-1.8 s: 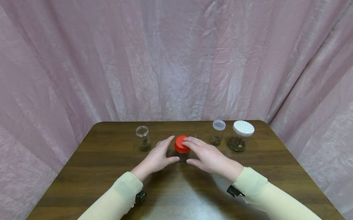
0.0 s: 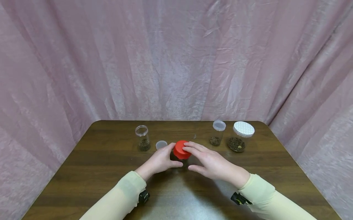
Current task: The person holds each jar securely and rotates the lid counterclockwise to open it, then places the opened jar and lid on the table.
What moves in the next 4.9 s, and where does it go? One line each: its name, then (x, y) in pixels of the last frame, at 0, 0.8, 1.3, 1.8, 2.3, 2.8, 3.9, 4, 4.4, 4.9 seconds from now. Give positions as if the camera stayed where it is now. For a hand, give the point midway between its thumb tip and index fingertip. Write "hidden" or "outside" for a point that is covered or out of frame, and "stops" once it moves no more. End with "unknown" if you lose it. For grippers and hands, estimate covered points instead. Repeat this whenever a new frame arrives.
left hand: (180, 155) (182, 156) (180, 158) (178, 158) (178, 160) stops
right hand: (184, 157) (187, 157) (187, 157) (187, 156) (188, 157) (187, 156) (184, 150) stops

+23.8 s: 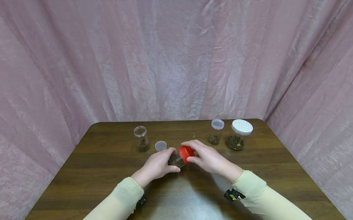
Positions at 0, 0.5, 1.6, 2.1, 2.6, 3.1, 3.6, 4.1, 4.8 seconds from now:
red screw-on lid: (186, 153) (187, 153) (187, 153) (188, 153) (188, 152) (188, 151) (184, 152) (175, 155) (164, 159)
short clear jar of dried herbs: (176, 159) (177, 159) (177, 159) (177, 160) (177, 160) (172, 158) (163, 159) (151, 157) (143, 156)
left hand: (177, 162) (177, 162) (176, 162) (176, 162) (176, 162) (169, 164) (161, 164) (150, 162) (141, 159)
right hand: (183, 151) (182, 151) (183, 150) (184, 150) (185, 149) (185, 148) (180, 150) (171, 152) (160, 156)

